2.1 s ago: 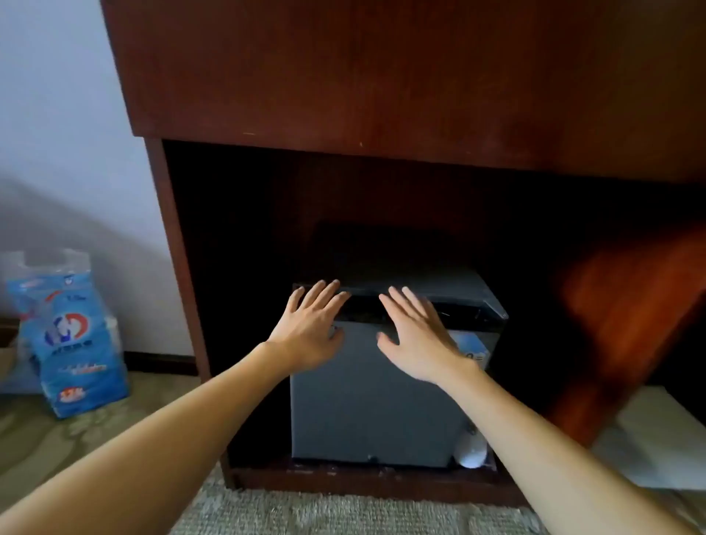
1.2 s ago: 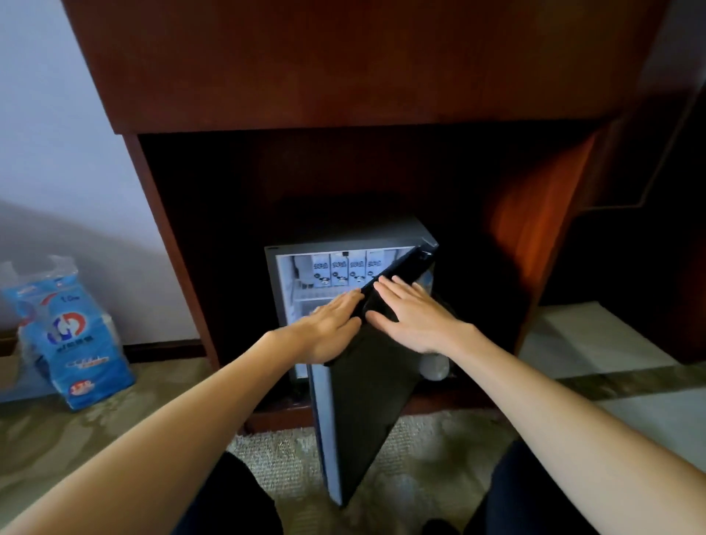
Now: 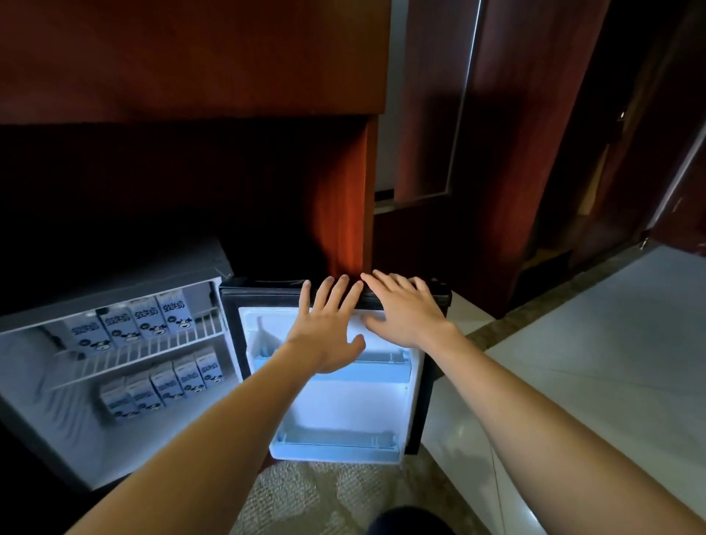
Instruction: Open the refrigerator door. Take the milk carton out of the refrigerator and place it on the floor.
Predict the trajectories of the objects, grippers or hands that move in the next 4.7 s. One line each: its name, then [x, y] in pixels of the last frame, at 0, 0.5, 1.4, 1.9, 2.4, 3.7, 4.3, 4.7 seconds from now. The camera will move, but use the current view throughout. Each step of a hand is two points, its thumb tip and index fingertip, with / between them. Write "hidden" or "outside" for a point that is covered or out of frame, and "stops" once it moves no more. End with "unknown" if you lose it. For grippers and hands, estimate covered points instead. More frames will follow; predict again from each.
small milk carton: [90, 333] [90, 333] [90, 333] [90, 333] [90, 333] [91, 351] [110, 381] [304, 428]
small milk carton: [176, 310] [176, 310] [176, 310] [176, 310] [176, 310] [151, 354] [148, 379] [350, 427]
left hand: [362, 333]/[357, 279] [346, 309]/[342, 259] [78, 451]/[84, 373] [77, 426]/[77, 369] [100, 376]/[89, 342] [89, 365]/[83, 354] [120, 393]/[125, 343] [309, 404]/[315, 343]
right hand: [362, 313]/[364, 270] [373, 296]/[371, 258] [131, 404]/[124, 351] [134, 387]/[131, 346] [168, 338]/[182, 314] [156, 361]/[164, 359] [165, 381]/[169, 361] [344, 411]/[358, 376]

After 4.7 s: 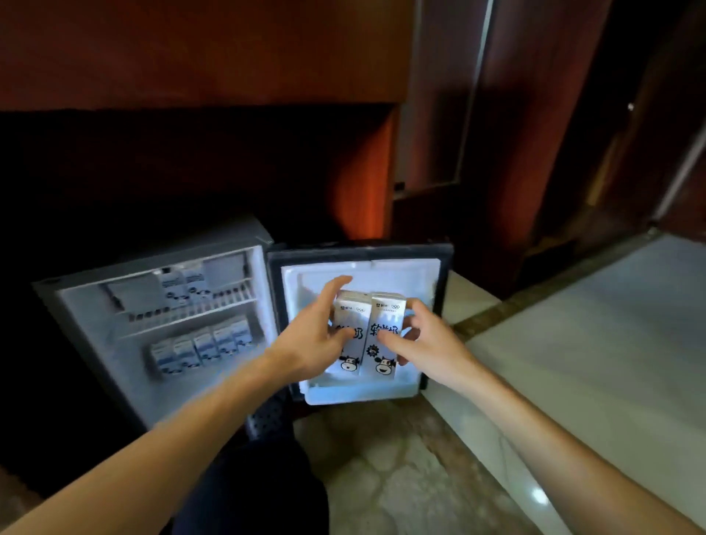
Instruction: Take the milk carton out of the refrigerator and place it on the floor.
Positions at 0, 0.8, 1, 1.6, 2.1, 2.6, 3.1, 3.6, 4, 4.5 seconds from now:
small milk carton: [351, 333] [434, 532] outside outside outside stops
small milk carton: [384, 335] outside outside outside stops
left hand: [349, 326]/[353, 281] outside/[422, 514] outside/[419, 534] outside [425, 473]/[416, 446] [292, 368]/[289, 351] [193, 350]/[191, 332] [168, 319]/[165, 307] [183, 295]/[168, 280] [181, 294]/[172, 292]
right hand: [376, 332]/[386, 310] outside/[486, 524] outside outside [453, 479]/[449, 454] [331, 361]/[327, 340] [231, 337]/[223, 320] [203, 305]/[206, 283] [195, 295]/[201, 271] [194, 291]/[199, 281]

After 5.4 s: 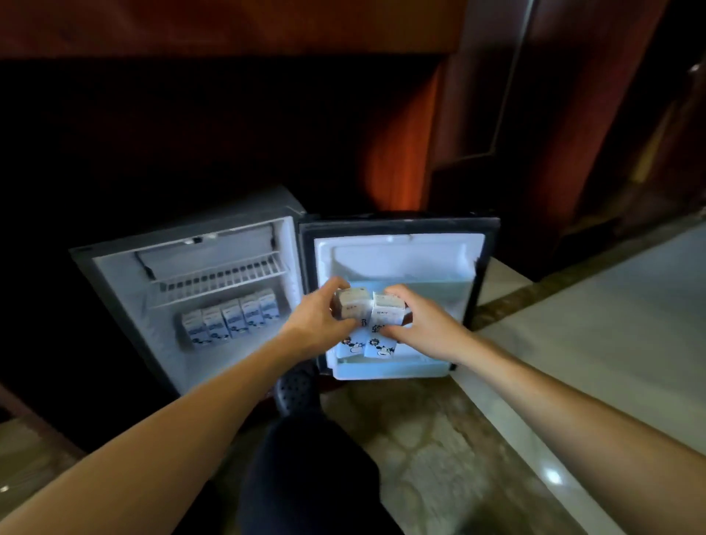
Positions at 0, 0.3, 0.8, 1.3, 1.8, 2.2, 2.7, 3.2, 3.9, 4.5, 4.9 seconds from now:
small milk carton: [353, 322] [433, 379] [463, 476] [459, 506] [464, 513] [460, 515] [454, 519] stops
small milk carton: [385, 325] [471, 386] [513, 485] [497, 512] [497, 512] [505, 523] stops
left hand: [355, 323]/[351, 298] [440, 378]/[427, 356] [471, 483]/[451, 454] [468, 516]/[446, 501] [473, 525]/[451, 501] [510, 488]/[498, 456] [439, 372]/[428, 350] [314, 327]/[312, 303] [222, 330]/[219, 317] [202, 342]/[199, 311] [196, 345]/[197, 328]
right hand: [380, 330]/[380, 304] [470, 388]/[467, 367] [509, 493]/[509, 470] [497, 523]/[495, 506] [510, 519]/[508, 504] [515, 477]/[516, 462] [471, 374]/[472, 352] [339, 313]/[337, 294] [239, 323]/[237, 308] [229, 327]/[221, 298] [247, 331]/[240, 317]

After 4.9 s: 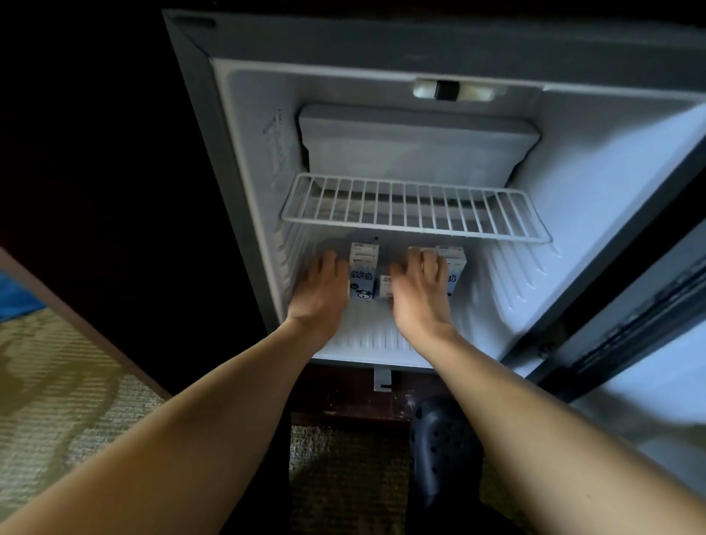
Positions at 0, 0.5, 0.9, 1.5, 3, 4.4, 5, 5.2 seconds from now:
small milk carton: [329, 281] [336, 328] [468, 371] outside outside hidden hidden hidden
small milk carton: [393, 287] [409, 313] [608, 407] hidden outside hidden hidden hidden
left hand: [329, 295]/[338, 270] [350, 317]/[350, 294] [554, 377]/[531, 305] unknown
right hand: [405, 306]/[402, 279] [443, 299]/[424, 277] [687, 447]/[691, 375] unknown

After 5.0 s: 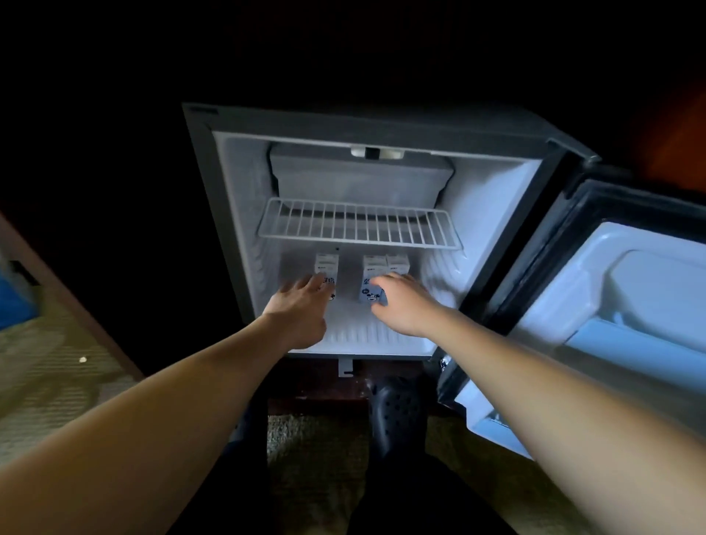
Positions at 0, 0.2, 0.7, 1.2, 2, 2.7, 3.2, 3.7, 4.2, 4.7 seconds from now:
small milk carton: [327, 274] [327, 274] [333, 276] [327, 311] outside outside outside outside outside outside
small milk carton: [374, 276] [374, 276] [373, 283] [394, 322] outside outside outside outside outside outside
left hand: [320, 316]/[333, 282] [324, 300]/[337, 259] [320, 296]/[338, 258] [319, 300]/[333, 293] outside outside outside outside outside outside
right hand: [372, 303]/[371, 280] [365, 294]/[367, 261] [378, 297]/[371, 268] [389, 315]/[399, 303] outside outside outside outside outside outside

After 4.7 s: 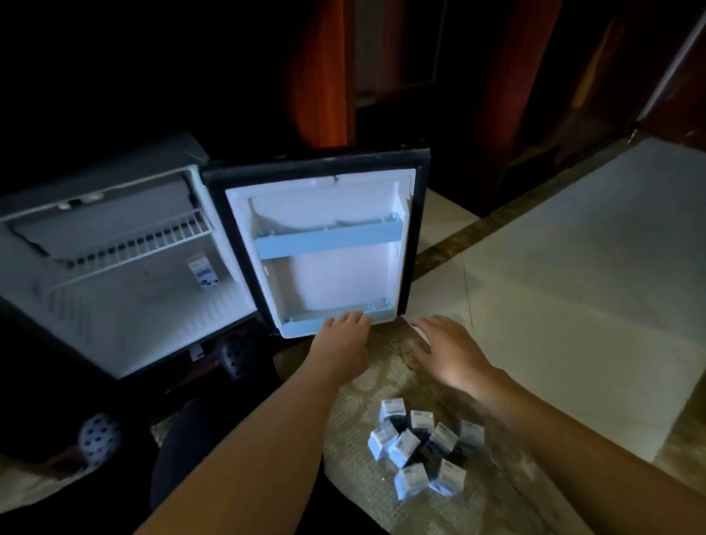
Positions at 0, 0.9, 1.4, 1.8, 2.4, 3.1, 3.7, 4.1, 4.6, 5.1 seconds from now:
small milk carton: [203, 270] [203, 270] [203, 270] [200, 276] [195, 294] [226, 270] [424, 306] [461, 390] [493, 472] [480, 494]
left hand: [363, 345]/[369, 312] [169, 305]/[165, 273] [172, 304]/[168, 280] [181, 301]/[178, 277] [182, 311]/[176, 286] [209, 285]/[199, 262] [413, 314]/[401, 300] [449, 393]/[442, 382] [465, 446]/[470, 426] [445, 447]/[443, 437]
right hand: [412, 345]/[410, 323] [194, 298]/[185, 272] [195, 291]/[188, 271] [195, 285]/[182, 256] [194, 293]/[187, 282] [224, 272]/[215, 258] [437, 307]/[437, 265] [466, 395]/[463, 357] [490, 476]/[487, 440] [485, 500]/[477, 470]

